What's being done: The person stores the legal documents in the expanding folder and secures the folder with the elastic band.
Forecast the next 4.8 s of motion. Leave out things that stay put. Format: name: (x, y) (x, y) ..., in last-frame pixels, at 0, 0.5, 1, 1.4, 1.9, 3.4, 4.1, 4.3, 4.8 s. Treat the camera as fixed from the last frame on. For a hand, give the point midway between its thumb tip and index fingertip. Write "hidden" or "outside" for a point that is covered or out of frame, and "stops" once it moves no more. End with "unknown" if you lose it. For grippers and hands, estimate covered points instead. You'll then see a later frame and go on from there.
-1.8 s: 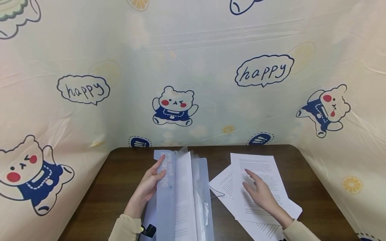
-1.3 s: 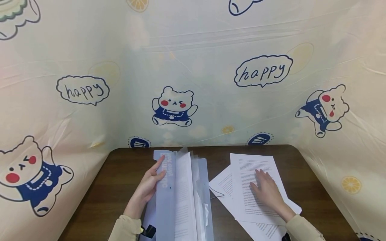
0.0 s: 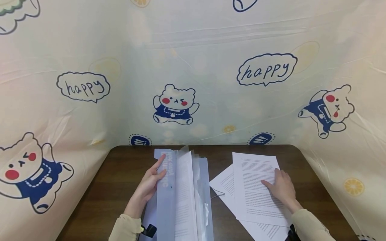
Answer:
stack of white printed documents: (260, 186) (260, 186) (260, 186) (261, 187) (261, 187) (249, 191) (235, 197) (232, 198) (225, 193)
right hand: (265, 177) (266, 175) (268, 175) (270, 176) (273, 178) (263, 174) (248, 177) (244, 177) (236, 173)

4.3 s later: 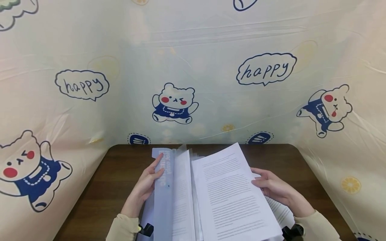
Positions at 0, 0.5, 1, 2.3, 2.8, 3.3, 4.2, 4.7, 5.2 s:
stack of white printed documents: (230, 197) (224, 192) (218, 191) (205, 195) (203, 196) (201, 197) stops
right hand: (242, 176) (235, 173) (228, 171) (209, 178) (203, 180) (199, 182) (195, 187) (192, 189) (192, 190)

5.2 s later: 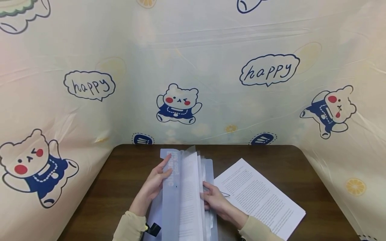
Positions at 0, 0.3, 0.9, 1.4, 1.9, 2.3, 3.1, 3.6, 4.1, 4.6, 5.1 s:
right hand: (195, 189) (197, 189) (227, 180) (243, 175) (254, 173) (260, 175) (267, 180) (266, 187) (267, 189) (266, 193) (266, 189)

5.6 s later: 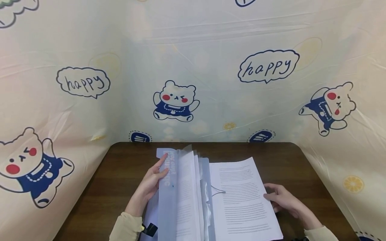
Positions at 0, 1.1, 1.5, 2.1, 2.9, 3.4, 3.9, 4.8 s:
stack of white printed documents: (240, 200) (249, 188) (252, 184) (246, 186) (238, 189) (232, 194) (225, 193) (222, 191)

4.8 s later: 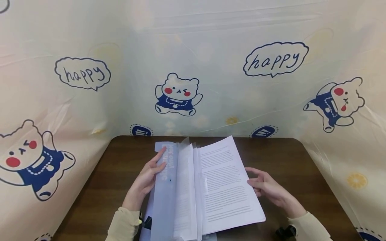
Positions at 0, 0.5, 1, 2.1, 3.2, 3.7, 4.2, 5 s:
translucent blue expanding folder: (177, 193) (180, 193) (181, 193) (184, 195) (186, 195) stops
stack of white printed documents: (224, 187) (213, 191) (211, 194) (206, 196) hidden hidden hidden hidden
left hand: (159, 156) (159, 156) (161, 157) (164, 158) (168, 160) (175, 161) (184, 165) (198, 178)
right hand: (239, 176) (225, 184) (214, 189) (200, 194) (200, 198) (202, 198) (202, 190) (196, 215)

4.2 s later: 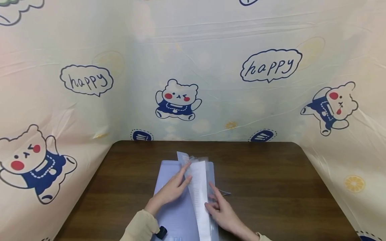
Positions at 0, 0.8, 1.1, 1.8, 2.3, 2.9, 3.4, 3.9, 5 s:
left hand: (184, 169) (197, 182) (199, 184) (190, 183) (171, 179) (160, 179) (158, 184) (159, 185) unknown
right hand: (202, 193) (196, 218) (198, 220) (200, 222) (201, 223) (201, 222) (201, 222) (202, 218) (217, 195)

